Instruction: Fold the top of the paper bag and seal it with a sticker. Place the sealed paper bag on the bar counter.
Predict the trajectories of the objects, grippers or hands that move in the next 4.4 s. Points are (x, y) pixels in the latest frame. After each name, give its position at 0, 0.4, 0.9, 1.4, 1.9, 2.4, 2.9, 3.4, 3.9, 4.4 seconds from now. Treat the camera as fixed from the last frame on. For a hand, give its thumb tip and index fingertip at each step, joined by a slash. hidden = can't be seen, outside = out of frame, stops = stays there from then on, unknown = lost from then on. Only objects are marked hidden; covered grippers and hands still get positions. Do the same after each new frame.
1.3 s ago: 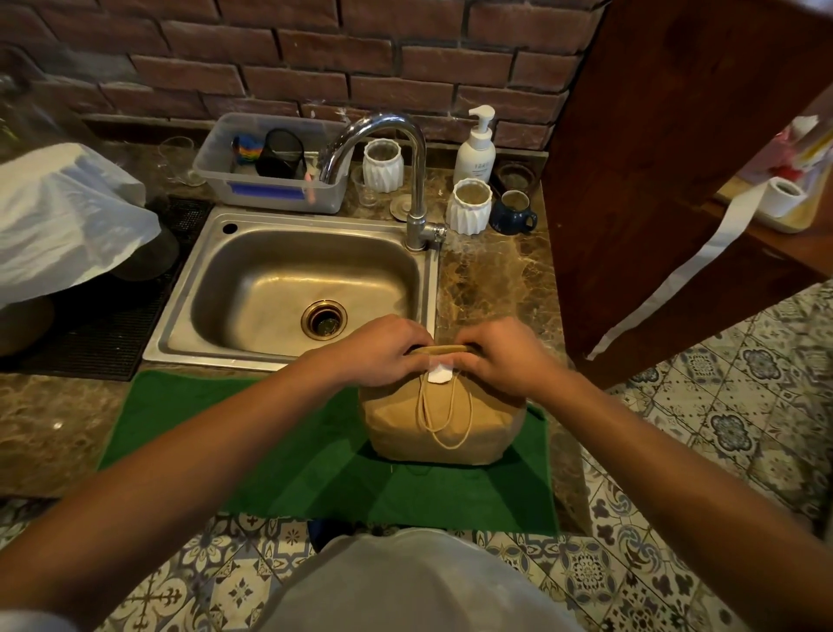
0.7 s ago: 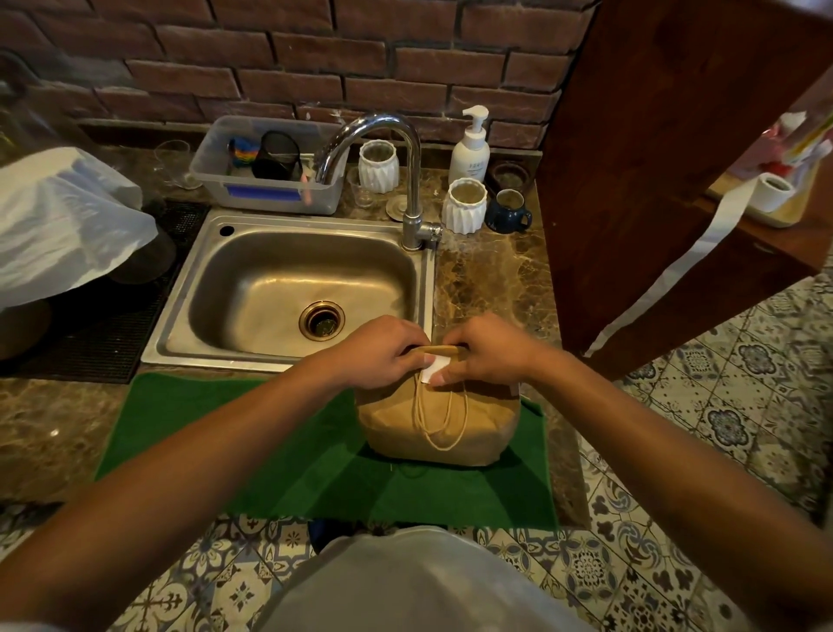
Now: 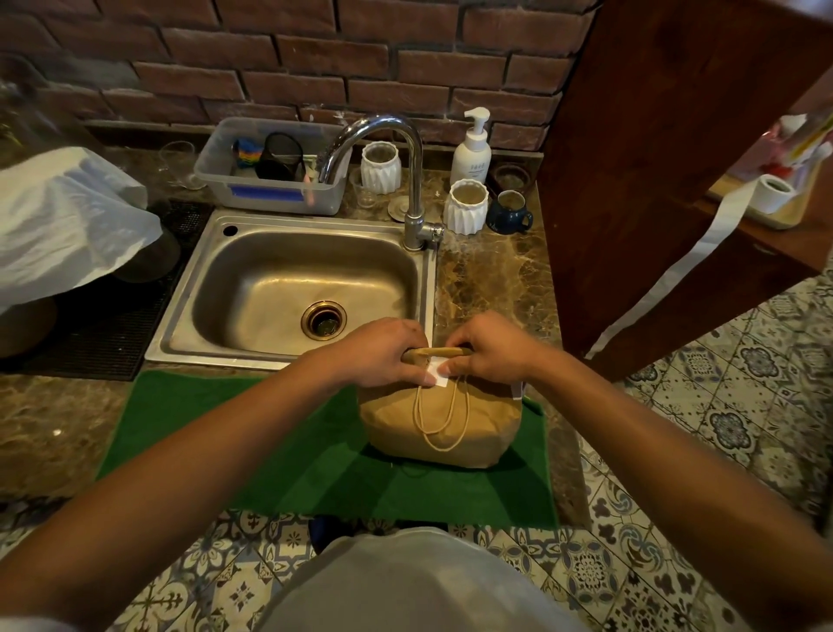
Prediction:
brown paper bag: (440, 412) (439, 415) (439, 415) (438, 417) (447, 411) (453, 407) (466, 409) (533, 517) outside hidden
left hand: (441, 378)/(424, 366) (438, 375)/(424, 368) (439, 374)/(424, 369) (439, 376)/(422, 370) (421, 356)/(410, 363) (392, 353)/(396, 359) (405, 343)/(416, 349) (490, 405)/(493, 416) outside unknown
right hand: (436, 369)/(441, 365) (424, 357)/(434, 356) (437, 387)/(457, 368) (441, 378)/(456, 377) (459, 364)/(467, 366) (512, 360)/(512, 362) (547, 359)/(544, 354) (686, 529)/(693, 521) outside unknown

